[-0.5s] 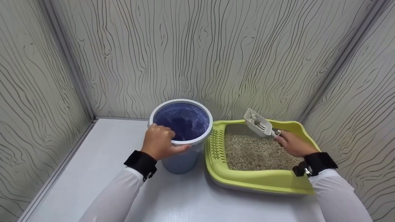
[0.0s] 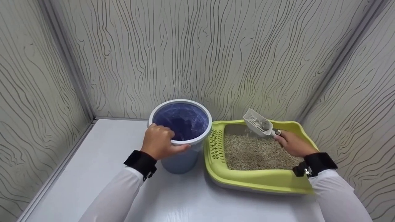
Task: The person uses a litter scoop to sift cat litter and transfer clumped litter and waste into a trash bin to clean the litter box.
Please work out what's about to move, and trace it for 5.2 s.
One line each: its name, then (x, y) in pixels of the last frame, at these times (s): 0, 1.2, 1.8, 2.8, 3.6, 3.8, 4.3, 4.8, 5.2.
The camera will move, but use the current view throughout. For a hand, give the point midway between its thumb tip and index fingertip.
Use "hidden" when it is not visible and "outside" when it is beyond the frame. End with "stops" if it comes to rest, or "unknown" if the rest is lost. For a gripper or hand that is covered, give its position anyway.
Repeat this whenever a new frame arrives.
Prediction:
white slotted litter scoop: (259, 124) (254, 135) (252, 135) (227, 105) (188, 113) (185, 114) (187, 112) (194, 108) (226, 105)
gray litter clump: (265, 125) (257, 140) (246, 140) (220, 109) (187, 119) (182, 129) hidden hidden hidden
right hand: (280, 145) (276, 152) (277, 151) (252, 126) (213, 126) (211, 125) (213, 125) (219, 126) (248, 127)

